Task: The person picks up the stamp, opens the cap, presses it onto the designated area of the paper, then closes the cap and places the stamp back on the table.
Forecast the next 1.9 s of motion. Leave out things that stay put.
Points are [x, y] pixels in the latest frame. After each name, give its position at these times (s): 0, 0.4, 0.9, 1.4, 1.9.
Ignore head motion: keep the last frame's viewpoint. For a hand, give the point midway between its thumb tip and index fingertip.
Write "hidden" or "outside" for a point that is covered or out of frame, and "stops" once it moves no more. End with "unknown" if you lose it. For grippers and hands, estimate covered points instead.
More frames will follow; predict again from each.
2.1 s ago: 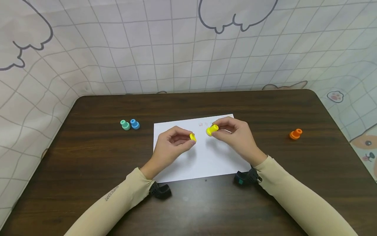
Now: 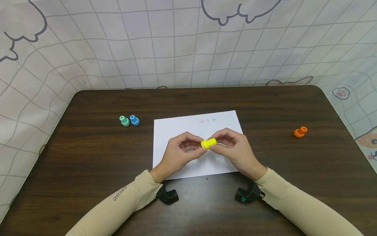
yellow stamp: [210, 143] [210, 143] [210, 147] [206, 152] [183, 138]
yellow stamp cap: [203, 144] [203, 144] [205, 153] [206, 160] [184, 145]
left hand: [203, 146] [203, 146] [204, 141] [205, 149] [182, 136]
right hand: [209, 143] [209, 142] [208, 144] [208, 146] [232, 128]

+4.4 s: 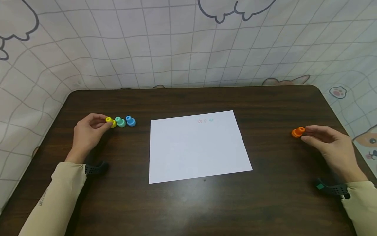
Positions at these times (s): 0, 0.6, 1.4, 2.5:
orange stamp: [299, 132] [298, 131] [297, 130] [275, 126]
orange stamp cap: [295, 135] [294, 134] [292, 133] [269, 129]
left hand: [112, 120] [110, 121] [108, 120] [149, 129]
right hand: [300, 132] [296, 131] [293, 128] [272, 125]

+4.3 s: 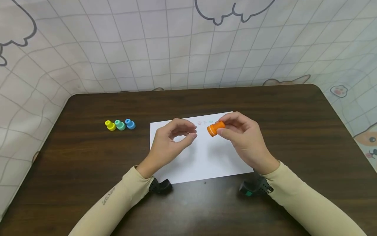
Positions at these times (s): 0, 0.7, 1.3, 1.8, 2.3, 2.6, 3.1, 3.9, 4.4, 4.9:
orange stamp: [217, 128] [210, 136] [208, 139] [207, 139] [205, 141] [205, 141] [205, 142] [208, 131] [200, 116] [192, 117]
orange stamp cap: [210, 131] [204, 140] [201, 143] [200, 142] [198, 144] [198, 144] [195, 142] [191, 138] [177, 140] [173, 141]
left hand: [193, 132] [200, 140] [202, 144] [200, 143] [198, 146] [197, 146] unknown
right hand: [216, 126] [210, 134] [208, 137] [208, 138] [206, 140] [206, 140] [206, 140] [207, 130] [199, 116] [192, 116]

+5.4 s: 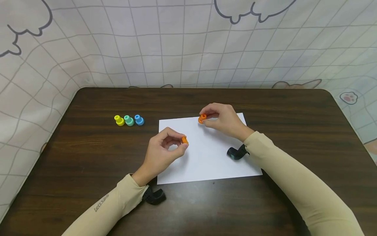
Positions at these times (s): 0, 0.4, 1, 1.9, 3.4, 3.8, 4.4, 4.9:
orange stamp: [202, 119] [202, 119] [201, 121] [201, 120] [211, 113] [218, 123] [221, 132] [218, 135]
orange stamp cap: [184, 140] [184, 141] [185, 143] [187, 142] [191, 136] [200, 136] [208, 138] [210, 139]
left hand: [184, 142] [184, 142] [185, 144] [187, 144] [192, 137] [200, 137] [207, 139] [209, 140]
right hand: [201, 119] [200, 119] [200, 121] [200, 121] [210, 113] [217, 124] [219, 132] [217, 135]

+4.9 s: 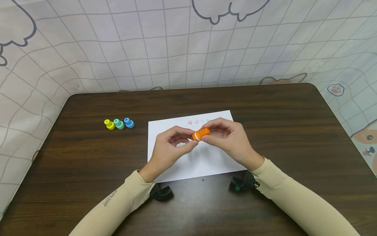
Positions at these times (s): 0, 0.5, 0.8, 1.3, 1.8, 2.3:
orange stamp: [203, 133] [202, 133] [202, 133] [203, 133] [200, 138] [198, 141]
orange stamp cap: [195, 137] [195, 137] [195, 137] [197, 138] [197, 144] [197, 148]

